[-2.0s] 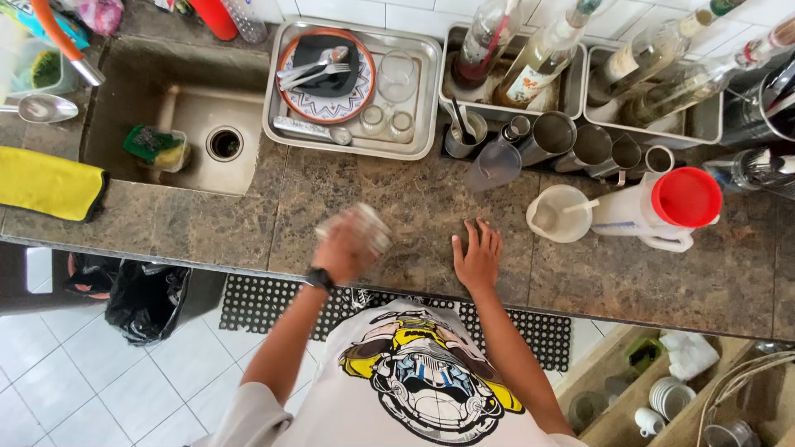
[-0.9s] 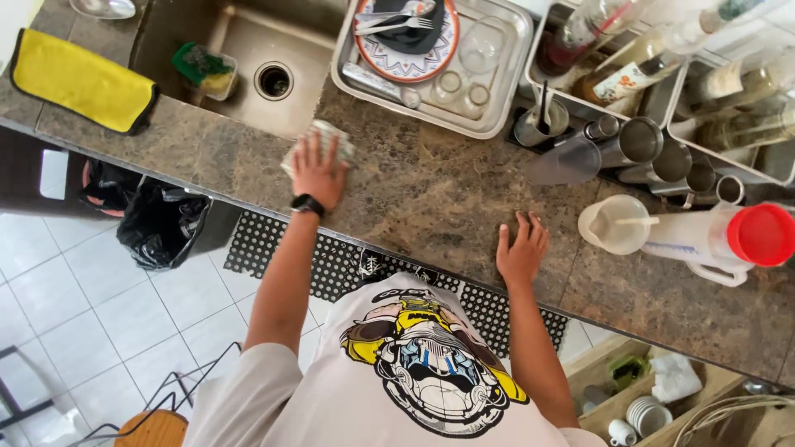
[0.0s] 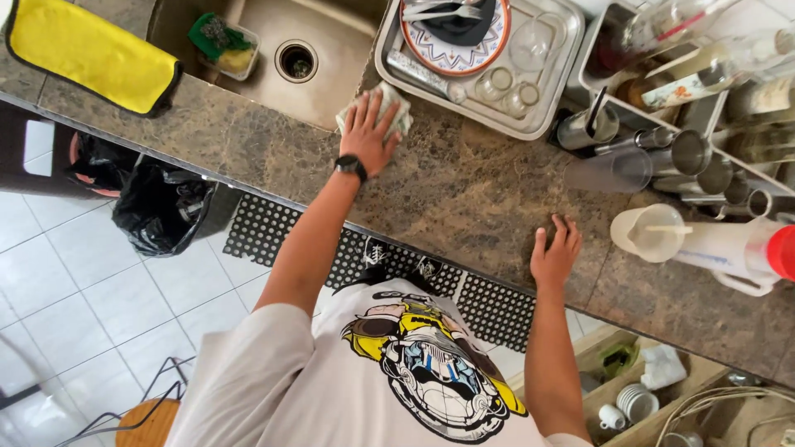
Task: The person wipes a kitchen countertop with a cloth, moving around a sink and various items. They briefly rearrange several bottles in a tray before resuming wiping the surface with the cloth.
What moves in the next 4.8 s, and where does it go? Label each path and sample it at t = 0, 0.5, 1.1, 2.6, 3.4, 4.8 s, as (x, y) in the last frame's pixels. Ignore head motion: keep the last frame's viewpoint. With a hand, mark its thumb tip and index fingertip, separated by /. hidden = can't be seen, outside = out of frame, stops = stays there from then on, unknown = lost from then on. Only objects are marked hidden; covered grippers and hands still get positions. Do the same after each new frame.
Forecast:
white and green checked cloth: (376, 114) (353, 160) (362, 199) (496, 213) (504, 217) (501, 193)
left hand: (398, 135)/(397, 102) (377, 179)/(375, 148) (382, 222)/(384, 192) (500, 241)/(523, 213) (508, 245)/(525, 221) (503, 217)/(527, 196)

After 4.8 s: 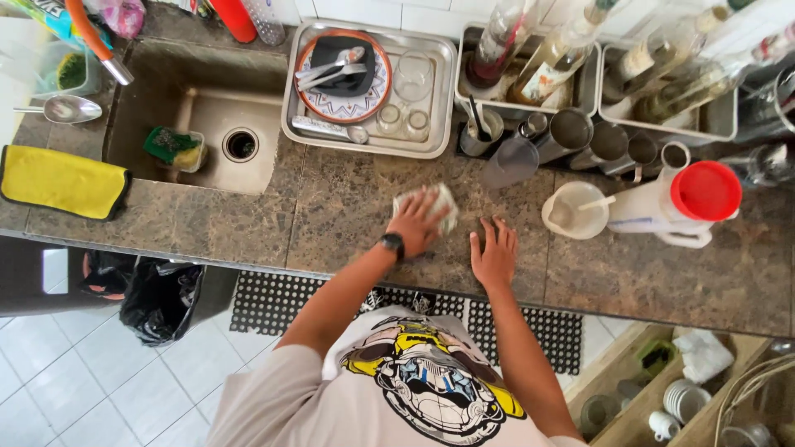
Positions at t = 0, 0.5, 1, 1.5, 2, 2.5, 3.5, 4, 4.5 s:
white and green checked cloth: (427, 209) (324, 169) (420, 234) (425, 216) (395, 182) (409, 238) (401, 206) (411, 215) (405, 208)
amber syrup bottle with blue pump: (550, 67) (550, 67) (550, 67) (550, 67) (550, 67) (550, 67) (550, 67) (550, 67) (551, 50)
left hand: (437, 230)/(450, 205) (348, 174)/(338, 150) (433, 258)/(448, 234) (433, 241)/(449, 216) (419, 199)/(420, 172) (425, 262)/(437, 234) (423, 228)/(424, 202) (438, 188)/(444, 175) (482, 86)/(480, 73)
right hand: (472, 234)/(481, 221) (470, 234)/(479, 220) (469, 232)/(478, 219) (474, 231)/(479, 218) (473, 231)/(477, 218) (482, 233)/(485, 216) (477, 233)/(477, 224) (558, 146)/(567, 137) (532, 61)/(584, 27)

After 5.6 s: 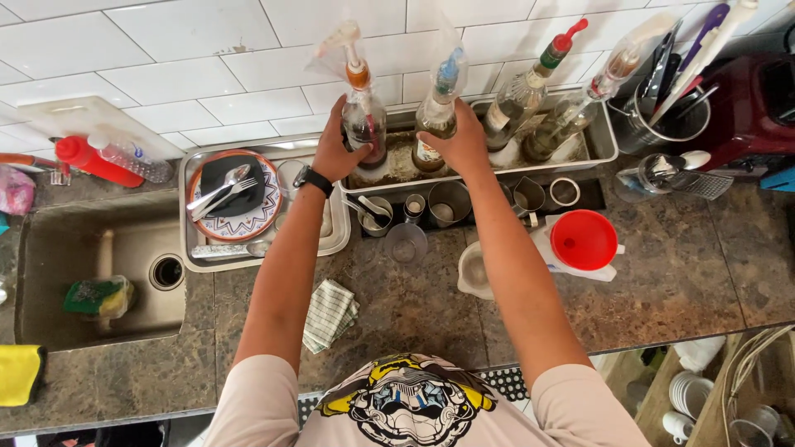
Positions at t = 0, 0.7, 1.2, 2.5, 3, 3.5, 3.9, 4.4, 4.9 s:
pale syrup bottle with white pump: (562, 124) (562, 124) (562, 124) (562, 124) (562, 124) (562, 124) (562, 124) (562, 124) (577, 112)
left hand: (370, 141)/(343, 91) (381, 144)/(342, 110) (382, 151)/(342, 109) (384, 151)/(346, 109) (381, 153)/(345, 111) (368, 182)/(353, 166) (389, 360)/(387, 350) (463, 297)/(459, 282) (535, 153)/(527, 118)
right hand: (418, 130)/(449, 93) (414, 130)/(451, 94) (410, 131)/(451, 96) (409, 142)/(447, 100) (413, 135)/(457, 100) (434, 183)/(476, 141) (471, 316)/(473, 296) (631, 206)/(634, 187) (568, 104)/(603, 87)

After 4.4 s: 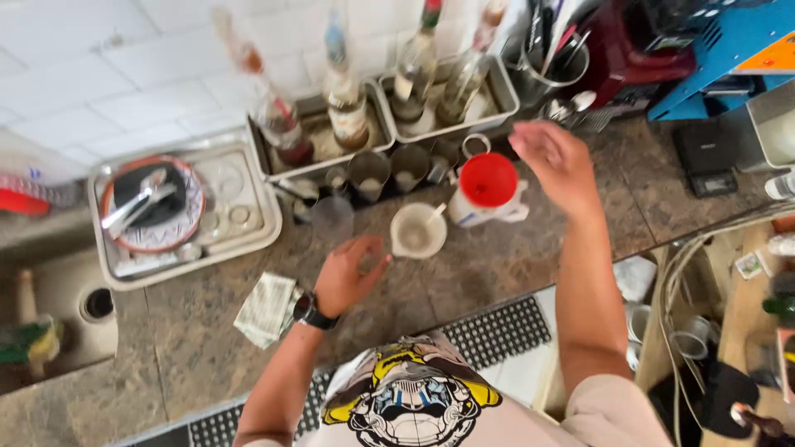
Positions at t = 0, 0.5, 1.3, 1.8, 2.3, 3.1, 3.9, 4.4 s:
clear bottle with green neck and red pump: (415, 72) (415, 72) (412, 83) (411, 84) (414, 88) (420, 92) (420, 87) (419, 85)
pale syrup bottle with white pump: (463, 84) (469, 79) (476, 79) stops
left hand: (386, 260)/(380, 247) (433, 116)/(419, 85) (426, 93)/(396, 50) (428, 92)/(396, 50) (431, 93)/(399, 56) (432, 99)/(403, 61) (432, 96)/(406, 55) (430, 98)/(403, 54)
right hand: (512, 146)/(514, 130) (458, 70)/(489, 51) (465, 84)/(481, 66) (465, 90)/(485, 58) (471, 85)/(488, 55) (474, 85)/(490, 55) (470, 85)/(492, 54) (470, 83)/(497, 55)

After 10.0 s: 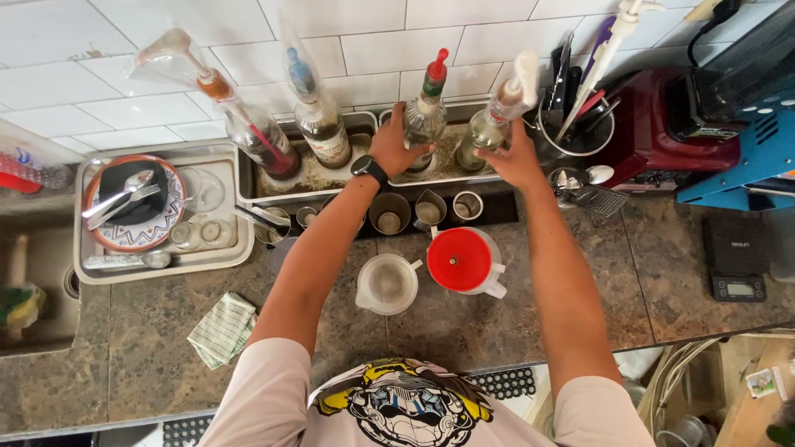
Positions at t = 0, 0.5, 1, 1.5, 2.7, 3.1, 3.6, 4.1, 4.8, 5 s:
white and green checked cloth: (224, 329) (224, 329) (224, 329) (224, 329) (245, 323) (253, 345) (216, 380) (177, 351) (95, 382) (105, 378)
clear bottle with green neck and red pump: (424, 124) (425, 133) (424, 132) (423, 134) (403, 152) stops
pale syrup bottle with white pump: (486, 134) (480, 133) (473, 134) (478, 135) (450, 160) stops
left hand: (431, 143)/(402, 100) (431, 154)/(408, 108) (429, 149)/(400, 111) (428, 157)/(400, 114) (305, 341)/(269, 310) (252, 365)/(229, 337) (193, 369)/(165, 342) (176, 371)/(159, 345) (165, 377)/(152, 355) (204, 358)/(185, 334)
right hand: (474, 148)/(510, 104) (466, 152)/(498, 99) (460, 156)/(486, 115) (461, 155)/(497, 114) (330, 382)/(325, 366) (283, 347)/(289, 316) (253, 389)/(251, 356) (223, 351)/(216, 320) (187, 336)/(176, 312) (247, 331)/(249, 309)

